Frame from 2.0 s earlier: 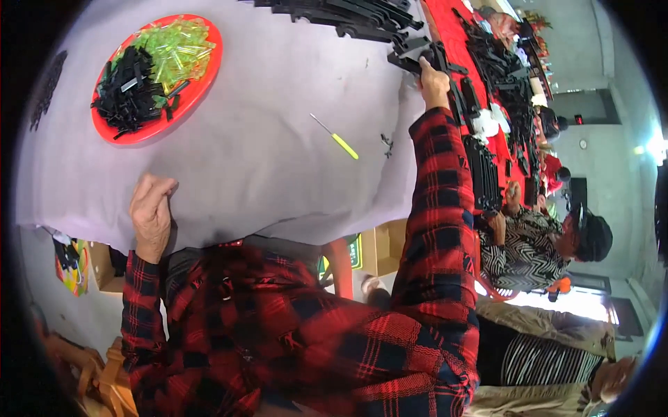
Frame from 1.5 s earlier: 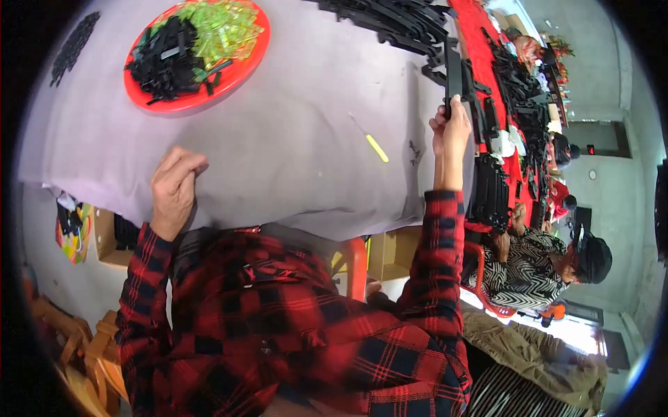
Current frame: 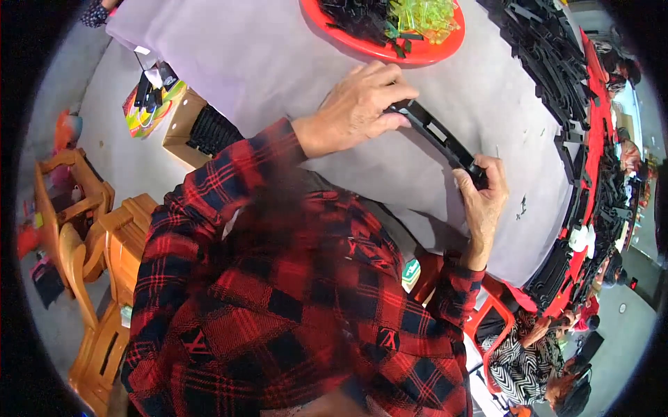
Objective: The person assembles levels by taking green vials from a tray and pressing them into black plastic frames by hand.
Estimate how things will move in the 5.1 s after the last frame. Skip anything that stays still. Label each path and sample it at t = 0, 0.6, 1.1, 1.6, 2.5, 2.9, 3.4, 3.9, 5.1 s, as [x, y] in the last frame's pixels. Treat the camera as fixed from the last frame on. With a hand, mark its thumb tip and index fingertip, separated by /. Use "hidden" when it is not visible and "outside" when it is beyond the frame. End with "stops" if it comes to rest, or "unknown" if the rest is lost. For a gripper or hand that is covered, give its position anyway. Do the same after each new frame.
green vial: hidden hidden hidden [443, 47] [431, 127] [428, 123] [434, 125] [440, 126] [434, 128]
left hand: [396, 124]/[409, 96] [391, 120]/[411, 95] [393, 121]/[410, 97] [395, 117]/[410, 94] [390, 117]/[408, 90] [404, 110]/[420, 83] [434, 128]/[448, 119] [431, 132]/[444, 132] [428, 123]/[436, 122]
right hand: [456, 172]/[471, 162] [460, 59]/[467, 51] [427, 38]/[446, 32] [458, 56]/[459, 55] [443, 135]/[446, 130] [438, 130]/[443, 129] [444, 130]/[447, 128] [441, 139]/[445, 128] [431, 147]/[439, 124]

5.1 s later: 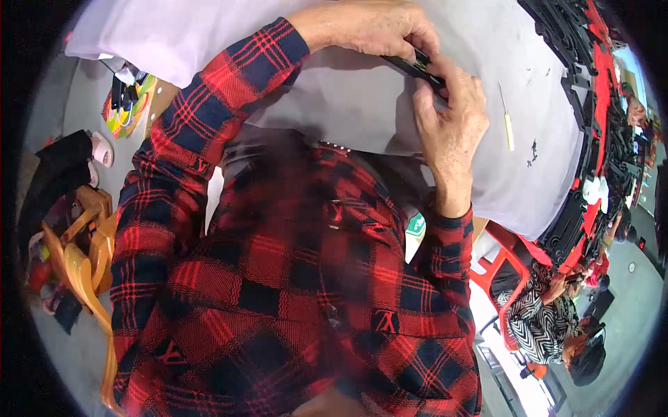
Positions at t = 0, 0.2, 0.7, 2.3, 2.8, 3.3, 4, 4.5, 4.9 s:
black plastic level frame: [415, 66] [414, 64] [414, 61] [400, 58] [414, 70] [415, 71] [412, 68] [413, 70] [413, 77]
left hand: [413, 60]/[423, 59] [413, 57]/[422, 56] [404, 50]/[422, 42] [384, 60]/[394, 43] [382, 67]/[393, 48] [381, 65]/[392, 49] [384, 66]/[395, 47] [382, 68]/[390, 49] [383, 80]/[395, 56]
right hand: [421, 87]/[426, 59] [419, 87]/[421, 59] [428, 87]/[433, 66] [420, 81]/[406, 57] [453, 103]/[456, 94] [437, 99]/[441, 81] [436, 98]/[429, 79] [445, 97]/[447, 77] [504, 105]/[505, 90]

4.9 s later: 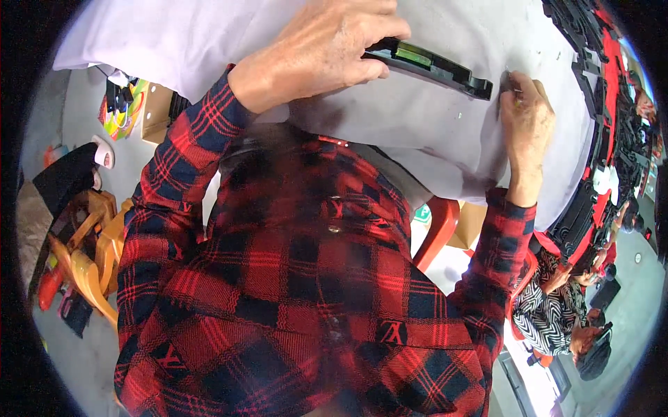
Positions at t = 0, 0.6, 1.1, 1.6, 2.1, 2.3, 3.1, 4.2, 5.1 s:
yellow-handled pick tool: [519, 104] [520, 105] [476, 69] [446, 61] [441, 62] [438, 61] [430, 59] hidden [530, 86]
left hand: [381, 65]/[393, 39] [393, 62]/[416, 41] [391, 67]/[414, 43] [406, 67]/[433, 46] [401, 67]/[432, 55] [397, 61]/[428, 51] [396, 60]/[408, 49] [376, 60]/[398, 35] [395, 81]/[402, 55]
right hand: [513, 91]/[515, 75] [535, 87]/[529, 75] [582, 41]/[536, 62] [553, 28]/[505, 54] [553, 33]/[494, 60] [549, 30]/[489, 54] [528, 14]/[469, 35] [501, 59]/[512, 46] [419, 80]/[436, 54]

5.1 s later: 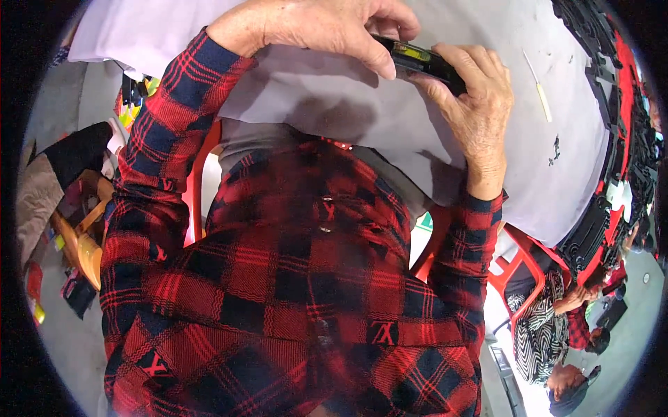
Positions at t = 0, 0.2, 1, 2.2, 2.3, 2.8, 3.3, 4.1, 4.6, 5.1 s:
black plastic level frame: [411, 56] [412, 52] [409, 52] [406, 48] [404, 47] [401, 45] [404, 49] stops
green vial: [412, 52] [413, 47] [409, 47] [408, 46] [405, 44] [401, 43] [403, 46] [403, 46] [403, 46] hidden
small black plastic cover strip: hidden hidden hidden hidden hidden hidden outside [399, 100] [431, 77] [420, 48]
left hand: [384, 79]/[397, 53] [385, 54]/[397, 9] [341, 63]/outside [356, 76]/[357, 6] [359, 72]/[356, 8] [360, 69]/[358, 12] [341, 7]/outside [367, 101]/[384, 81] [367, 79]/[380, 40] [386, 40]/[403, 4]
right hand: [416, 80]/[433, 52] [416, 78]/[434, 51] [522, 91]/[512, 88] outside outside outside outside [420, 109]/[425, 97] [455, 82]/[455, 82] [444, 47]/[447, 48]

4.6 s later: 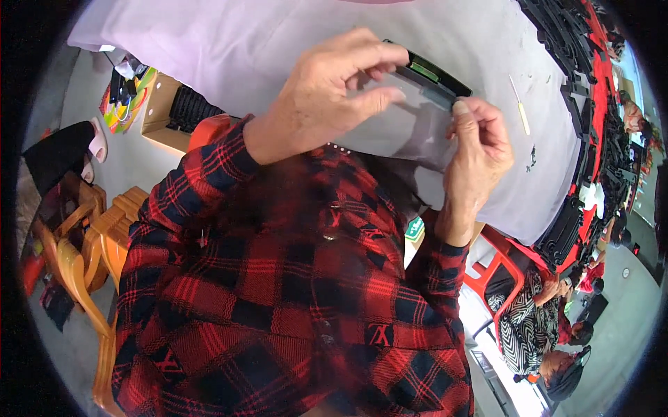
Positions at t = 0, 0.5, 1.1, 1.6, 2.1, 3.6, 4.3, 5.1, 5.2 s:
small black plastic cover strip: [438, 98] [427, 72] stops
left hand: [390, 96]/[407, 64] [405, 63]/[425, 35] [394, 79]/[416, 53] [390, 78]/[409, 68] [390, 80]/[409, 71] [400, 78]/[403, 63] [397, 79]/[409, 66] [390, 77]/[404, 67] [390, 77]/[405, 68]
right hand: [457, 104]/[457, 104] [448, 73]/[450, 73] [449, 76]/[457, 77] [448, 79]/[457, 83] [440, 81]/[453, 82] [449, 84]/[450, 82] [450, 86]/[457, 82] stops

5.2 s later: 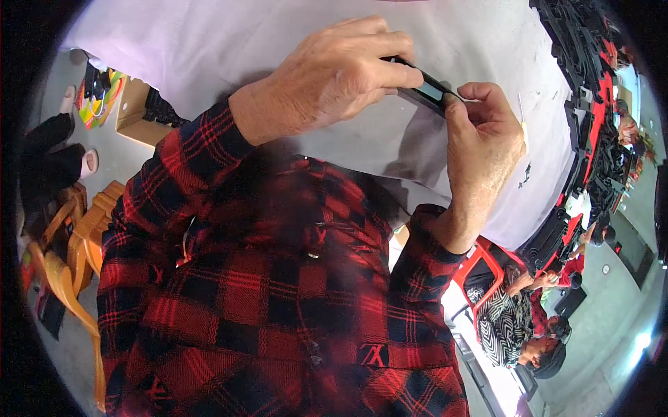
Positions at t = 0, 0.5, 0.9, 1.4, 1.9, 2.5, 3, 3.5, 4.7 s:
left hand: [389, 89]/[408, 80] [383, 87]/[408, 82] [380, 88]/[408, 83] [384, 88]/[410, 80] [384, 85]/[397, 75] [387, 91]/[392, 81] [386, 91]/[393, 81] [381, 89]/[395, 81] [367, 95]/[389, 88]
right hand: [454, 97]/[462, 96] [450, 95]/[458, 91] [437, 88]/[442, 85] [434, 82]/[433, 77] [433, 87]/[436, 81] [434, 95]/[440, 85] [442, 102]/[446, 94] [495, 120]/[499, 123] [486, 123]/[490, 127]

